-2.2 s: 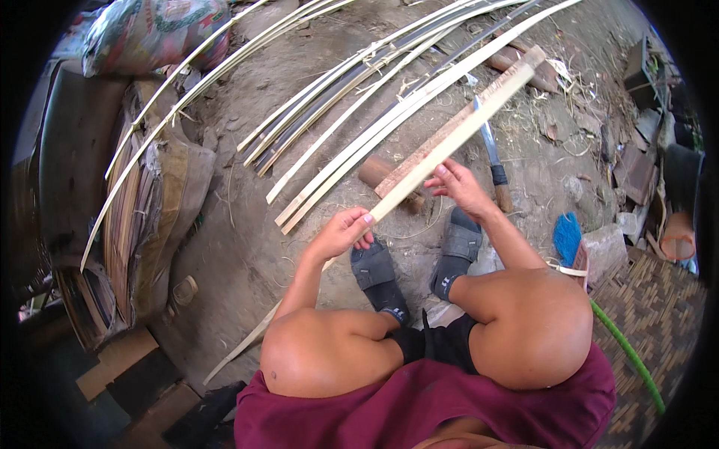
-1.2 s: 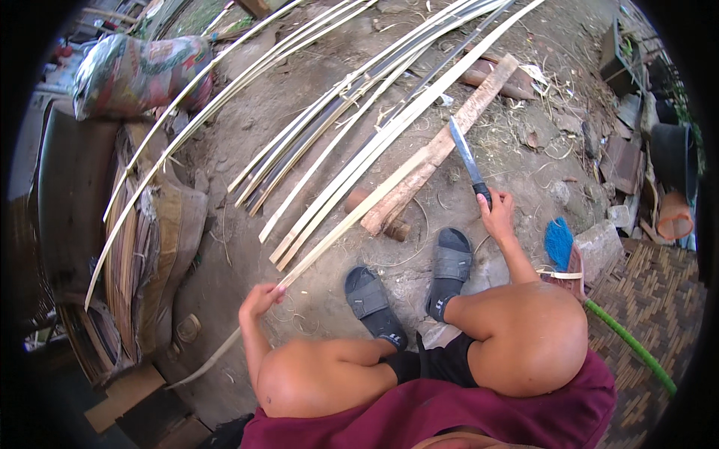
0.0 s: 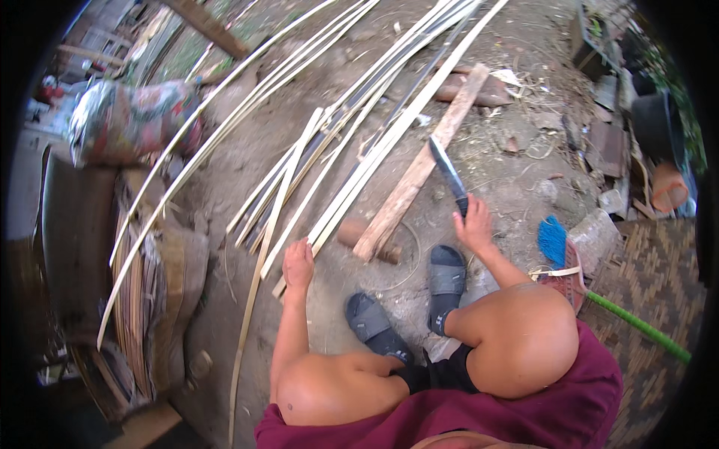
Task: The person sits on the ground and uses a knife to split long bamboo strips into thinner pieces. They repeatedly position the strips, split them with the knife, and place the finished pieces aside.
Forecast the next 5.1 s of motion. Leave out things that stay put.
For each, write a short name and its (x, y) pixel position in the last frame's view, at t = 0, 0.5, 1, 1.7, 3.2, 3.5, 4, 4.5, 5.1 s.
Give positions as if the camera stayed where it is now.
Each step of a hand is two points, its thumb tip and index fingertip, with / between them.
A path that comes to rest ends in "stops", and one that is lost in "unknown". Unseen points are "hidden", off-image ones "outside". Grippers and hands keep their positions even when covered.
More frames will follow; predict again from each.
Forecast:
knife with dark handle: (455, 184) (451, 185) (419, 223) (409, 191) (377, 230) (387, 203) (378, 248) (368, 292) (384, 211)
long pale bamboo strip: (376, 152) (387, 123) (388, 59) (448, 134) (442, 142) (439, 139) (438, 139) (435, 140) (430, 140)
left hand: (308, 246)/(305, 240) (313, 226)/(301, 215) (325, 133)/(327, 143) (440, 150)/(434, 152) (435, 140)/(434, 141) stops
right hand: (458, 214)/(470, 194) (456, 214)/(468, 195) (434, 248)/(434, 227) (434, 223)/(431, 222) (419, 261)/(417, 265) (422, 252)/(420, 253) (413, 281)/(411, 282) (416, 286)/(416, 289) (418, 260)/(418, 267)

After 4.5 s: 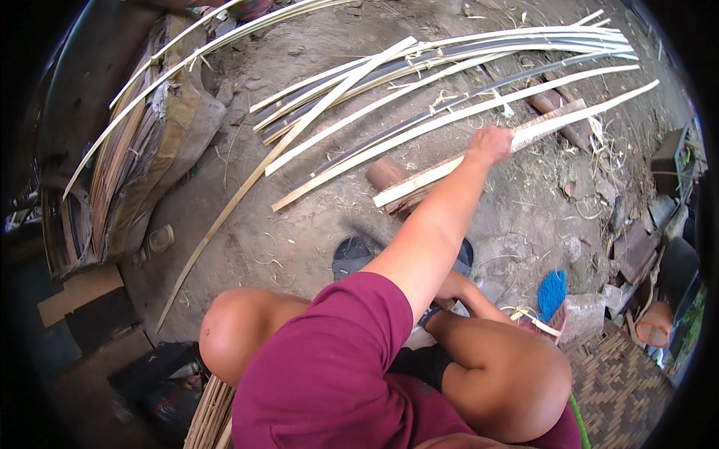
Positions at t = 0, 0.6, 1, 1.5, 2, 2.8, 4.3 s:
knife with dark handle: (376, 245) (438, 173) (353, 262) (454, 207) (464, 186) (462, 183) (474, 208)
long pale bamboo strip: (517, 138) (516, 136) (524, 141) (545, 153) stops
left hand: (507, 140)/(508, 142) (510, 136)/(505, 140) (506, 138)/(502, 141) (366, 52)/(362, 48) (311, 81)/(308, 89) (292, 86)/(291, 93) (362, 166)/(342, 160)
right hand: (421, 261)/(417, 264) (437, 238)/(432, 243) (409, 277)/(408, 282) (453, 225)/(453, 229) (461, 208)/(468, 212) (460, 207)/(469, 209) (483, 240)/(494, 219)

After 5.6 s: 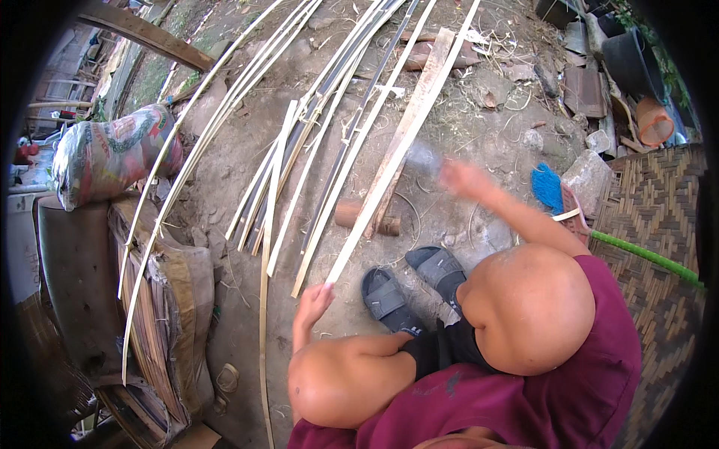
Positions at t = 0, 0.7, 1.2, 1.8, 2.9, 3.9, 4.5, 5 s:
knife with dark handle: (427, 161) (405, 193) (389, 218) (471, 128) (432, 151) (420, 161) (432, 149) (420, 162)
long pale bamboo strip: (404, 144) (394, 159) (391, 179) (381, 192) (371, 217) (365, 221) (360, 241) (353, 247)
left hand: (331, 287)/(333, 298) (340, 267)/(344, 280) (338, 275)/(341, 290) (334, 277)/(334, 292) (337, 274)/(342, 289) (343, 269)/(345, 278) (336, 281)/(338, 298) (335, 265)/(341, 280)
right hand: (444, 176)/(444, 167) (439, 174)/(442, 163) (423, 212)/(420, 199) (473, 145)/(479, 136) (431, 184)/(431, 174) (435, 181)/(437, 170) (440, 184)/(440, 173) (433, 185)/(433, 171)

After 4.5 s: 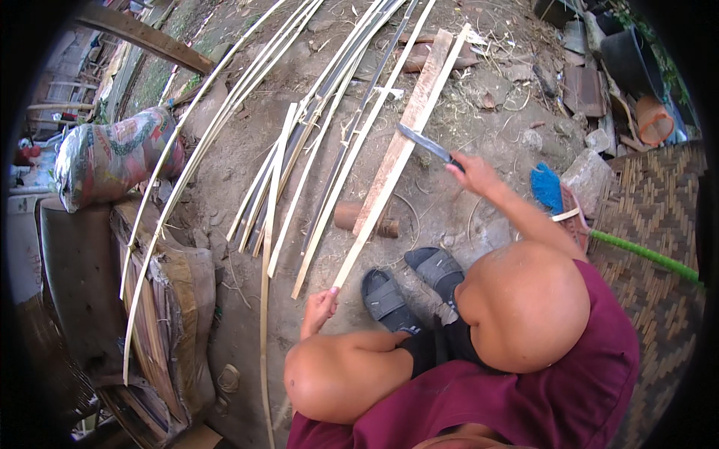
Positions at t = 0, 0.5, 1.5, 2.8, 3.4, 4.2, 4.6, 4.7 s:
knife with dark handle: (435, 149) (422, 162) (374, 229) (400, 194) (480, 113) (376, 218) (400, 185) (376, 229)
long pale bamboo strip: (362, 240) (354, 246) (348, 258) (350, 260) (343, 266) (351, 270) (348, 260) (341, 262)
left hand: (337, 280)/(339, 296) (336, 263)/(342, 279) (351, 243)/(361, 258) (347, 260)/(352, 269) (326, 296)/(330, 304) (358, 259)/(362, 277) (344, 261)/(347, 269) (346, 253)/(349, 258)
right hand: (442, 184)/(442, 173) (435, 185)/(435, 171) (417, 231)/(417, 215) (427, 195)/(424, 181) (477, 130)/(482, 126) (419, 211)/(418, 196) (420, 207)/(419, 193) (413, 227)/(408, 210)

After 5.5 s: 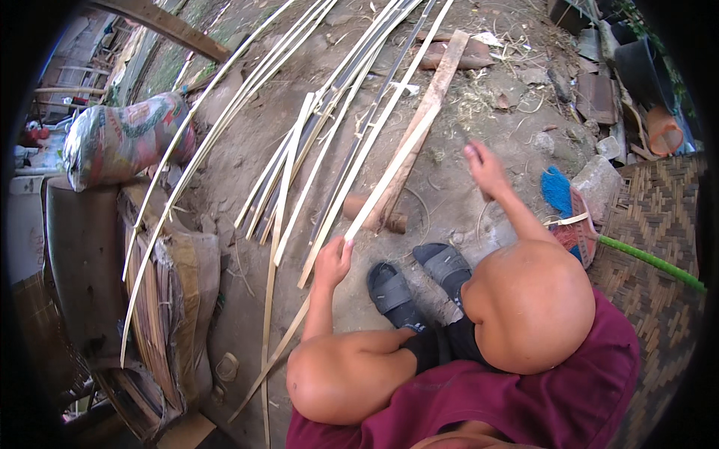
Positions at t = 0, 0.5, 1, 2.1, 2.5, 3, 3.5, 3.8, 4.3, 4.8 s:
knife with dark handle: (387, 225) (387, 227) (391, 223) (465, 128) (450, 145) (454, 148) (450, 155) (419, 143) (438, 163) (438, 165)
long pale bamboo strip: (340, 250) (352, 262) (346, 264) (352, 257) (360, 264) (285, 269) (254, 302) stops
left hand: (348, 243)/(345, 245) (360, 239)/(363, 255) (355, 240)/(360, 262) (358, 242)/(359, 253) (363, 244)/(369, 262) (309, 220)/(312, 223) (274, 183)/(259, 166) (541, 260)/(552, 194) (591, 328)/(605, 298) (546, 211)/(554, 225)
right hand: (467, 150)/(470, 144) (416, 233)/(414, 217) (427, 218)/(429, 205) (458, 152)/(462, 144) (447, 180)/(450, 173) (465, 165)/(467, 153) (459, 175)/(462, 160) (460, 188)/(463, 169) (496, 216)/(501, 201) (487, 222)/(494, 211)

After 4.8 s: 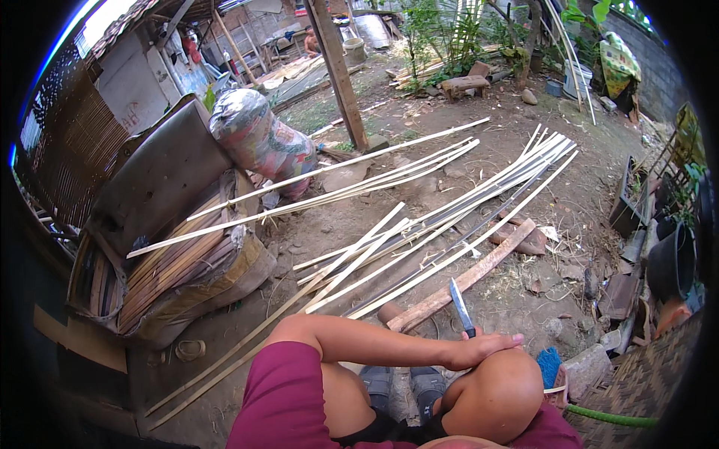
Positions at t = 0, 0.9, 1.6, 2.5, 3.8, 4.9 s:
left hand: (518, 341)/(523, 360) (511, 432)/(528, 417) (515, 392)/(543, 364) (511, 392)/(541, 365) (494, 393)/(534, 359) (500, 385)/(534, 355)
right hand: (478, 372)/(488, 366) (467, 335)/(476, 330) (482, 367)/(493, 362) (484, 371)/(497, 364) (478, 365)/(492, 358) (479, 369)/(496, 359)

